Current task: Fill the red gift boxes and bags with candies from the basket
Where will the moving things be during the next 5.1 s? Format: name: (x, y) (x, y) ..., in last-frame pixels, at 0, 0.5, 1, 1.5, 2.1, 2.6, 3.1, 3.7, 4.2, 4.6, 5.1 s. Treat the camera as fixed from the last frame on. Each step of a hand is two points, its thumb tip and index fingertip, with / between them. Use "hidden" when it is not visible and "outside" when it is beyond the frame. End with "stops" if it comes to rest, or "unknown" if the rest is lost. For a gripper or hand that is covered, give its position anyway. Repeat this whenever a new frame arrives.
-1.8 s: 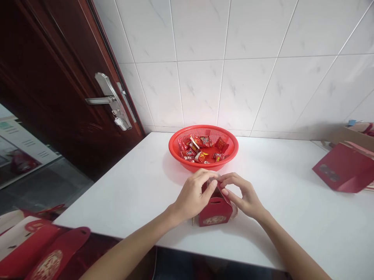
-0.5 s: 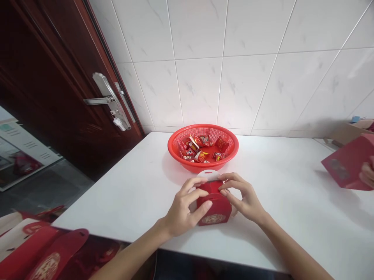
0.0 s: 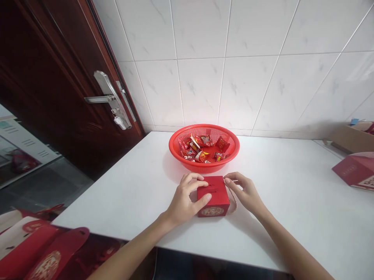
red gift box with rope handles: (213, 198) (217, 196) (219, 197) (219, 196) (219, 197) (229, 198) (233, 191) (296, 161) (322, 166) (340, 170) (340, 167)
left hand: (209, 193)/(208, 183) (213, 190)/(211, 184) (203, 183)/(203, 180) (210, 184)/(212, 180) (203, 179)/(218, 167) (224, 179)/(228, 160) (228, 181)/(231, 161) (221, 192)/(226, 190) (221, 191)/(226, 191) (220, 192)/(226, 192) (220, 193)/(226, 195)
right hand: (225, 178)/(223, 182) (222, 183)/(229, 186) (221, 182)/(228, 186) (223, 180)/(226, 185) (223, 180)/(229, 189) (223, 173)/(225, 179) (228, 165)/(234, 166) (303, 142)/(306, 142) unknown

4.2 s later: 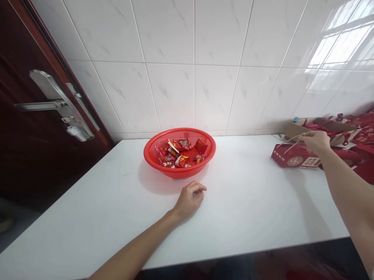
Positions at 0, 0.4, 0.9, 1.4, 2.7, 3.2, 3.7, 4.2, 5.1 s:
red gift box with rope handles: (278, 157) (290, 157) (287, 157) stops
gift bag with cartoon couple: hidden hidden hidden hidden (168, 199) (189, 195) stops
left hand: (202, 193)/(207, 192) (202, 195)/(207, 194) (202, 196)/(207, 196) (177, 211)/(186, 211) (167, 191)/(159, 205) (177, 163)/(176, 171) (179, 158)/(180, 157) unknown

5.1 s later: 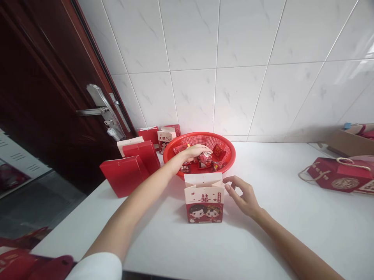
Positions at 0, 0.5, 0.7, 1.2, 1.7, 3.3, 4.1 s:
handful of small wrapped candies: (205, 159) (205, 158) (202, 163) (198, 170) (201, 167) hidden (191, 151)
left hand: (213, 152)/(213, 154) (213, 150)/(215, 153) (211, 162)/(212, 163) (205, 181)/(209, 176) (204, 177)/(202, 171) unknown
right hand: (227, 183)/(224, 185) (220, 151)/(217, 153) (212, 156)/(210, 155) (217, 176)/(214, 173) (213, 168)/(209, 163) (202, 148)/(204, 147) (199, 147)/(202, 146)

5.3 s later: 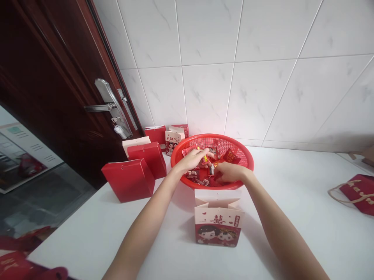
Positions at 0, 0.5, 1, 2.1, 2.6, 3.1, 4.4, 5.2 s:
handful of small wrapped candies: (202, 157) (202, 153) (194, 151) (199, 157) (199, 149) (200, 140) (194, 148) (195, 148)
handful of red and dark wrapped candies: (219, 173) (220, 156) (223, 144) (224, 144) (225, 146) (220, 147) (225, 152) (221, 152)
left hand: (212, 147)/(216, 157) (207, 139)/(215, 142) (197, 140)/(201, 141) (201, 162)/(206, 157) unknown
right hand: (218, 181)/(222, 180) (210, 145)/(212, 149) (216, 144)/(220, 142) (218, 142)/(222, 143) (221, 141)/(223, 142) (218, 141)/(217, 144) (215, 149)/(215, 148) (214, 150)/(216, 148)

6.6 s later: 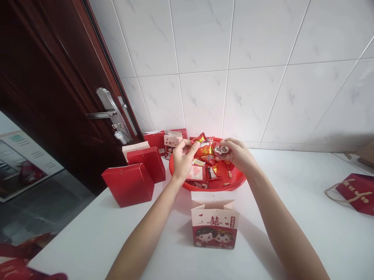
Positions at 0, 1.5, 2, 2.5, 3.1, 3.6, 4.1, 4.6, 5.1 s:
gift bag with cartoon couple: (214, 225) (214, 225) (214, 225) (214, 225) (206, 223) (201, 229) (213, 259) (211, 256) (212, 249)
handful of small wrapped candies: (196, 142) (180, 162) (188, 192) (190, 190) (188, 190) (183, 196) (186, 211) (190, 230) (197, 211)
handful of red and dark wrapped candies: (221, 151) (257, 172) (258, 200) (251, 197) (237, 195) hidden hidden hidden hidden
red candy packet with gold print: (206, 152) (231, 167) (216, 183) (210, 182) (208, 188) (202, 211) (207, 241) (201, 231) (204, 229)
left hand: (201, 142)/(194, 148) (183, 164)/(172, 167) (204, 198)/(194, 206) (202, 196)/(189, 200) (189, 202)/(179, 191) (182, 215)/(180, 209) unknown
right hand: (219, 143)/(222, 146) (238, 168)/(251, 169) (224, 188)/(243, 190) (220, 187)/(242, 189) (218, 192)/(233, 195) (210, 207)/(214, 218) (221, 238)/(216, 247) (218, 227)/(220, 244) (223, 223)/(216, 230)

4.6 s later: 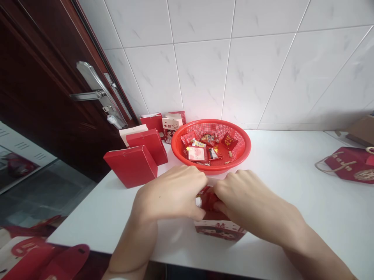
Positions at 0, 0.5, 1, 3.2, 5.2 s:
gift bag with cartoon couple: (218, 219) (219, 214) (220, 215) (222, 206) (225, 200)
handful of small wrapped candies: (200, 199) (204, 184) (209, 181) (212, 195) hidden
handful of red and dark wrapped candies: hidden hidden (247, 182) (225, 192) hidden
left hand: (203, 211)/(197, 205) (203, 196)/(197, 193) (208, 188)/(206, 193) (209, 196)/(205, 204) unknown
right hand: (225, 195)/(227, 208) (228, 192)/(223, 198) (221, 173)/(235, 179) (229, 192)/(226, 198) (246, 186)/(249, 195)

